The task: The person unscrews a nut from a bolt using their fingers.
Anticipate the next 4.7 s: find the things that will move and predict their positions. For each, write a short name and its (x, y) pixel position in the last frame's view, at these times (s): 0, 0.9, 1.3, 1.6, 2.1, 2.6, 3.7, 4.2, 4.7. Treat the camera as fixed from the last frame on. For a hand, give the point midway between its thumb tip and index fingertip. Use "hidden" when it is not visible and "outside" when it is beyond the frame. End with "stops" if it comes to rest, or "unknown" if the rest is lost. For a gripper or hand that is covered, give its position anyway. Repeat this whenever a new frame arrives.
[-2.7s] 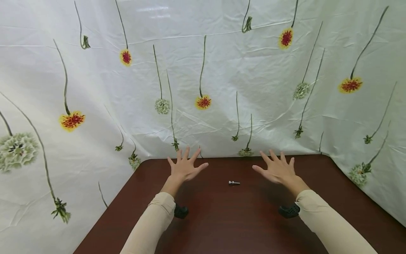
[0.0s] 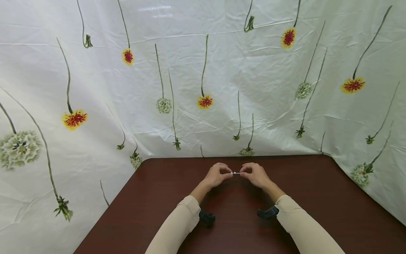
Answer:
silver metal bolt: (236, 174) (234, 160) stops
small silver nut: (234, 173) (232, 160) stops
left hand: (224, 174) (223, 160) stops
right hand: (232, 173) (230, 160) (228, 158) (226, 159) stops

